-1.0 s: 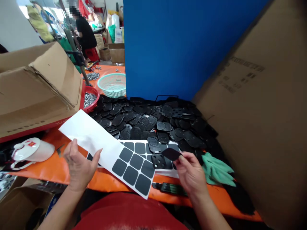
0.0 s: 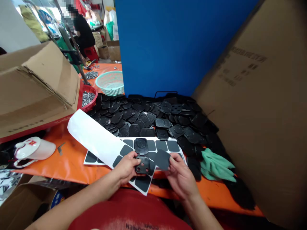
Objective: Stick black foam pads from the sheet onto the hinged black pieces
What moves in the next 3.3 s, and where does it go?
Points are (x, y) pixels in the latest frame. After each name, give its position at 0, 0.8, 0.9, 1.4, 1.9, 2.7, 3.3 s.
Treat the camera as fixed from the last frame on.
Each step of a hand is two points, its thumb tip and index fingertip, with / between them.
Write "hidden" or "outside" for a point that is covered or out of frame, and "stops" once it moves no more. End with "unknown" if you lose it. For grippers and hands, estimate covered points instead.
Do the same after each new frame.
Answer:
black foam pad: (162, 160) (144, 180) (144, 180) (143, 180) (143, 180) stops
hinged black plastic piece: (142, 157) (141, 166) stops
left hand: (144, 160)/(140, 158) (134, 159)/(140, 169) (135, 159)/(141, 169) (135, 160)/(142, 170) (135, 160)/(143, 171) (134, 159)/(144, 170) (140, 174)/(142, 170)
right hand: (169, 158)/(169, 158) (150, 172)/(152, 175) (150, 171)/(152, 175) (149, 171)/(151, 176) (149, 172)/(151, 176) stops

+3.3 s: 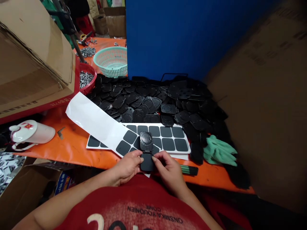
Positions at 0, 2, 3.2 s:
right hand: (153, 157)/(154, 161) (175, 120)/(172, 120) (144, 155)/(143, 133)

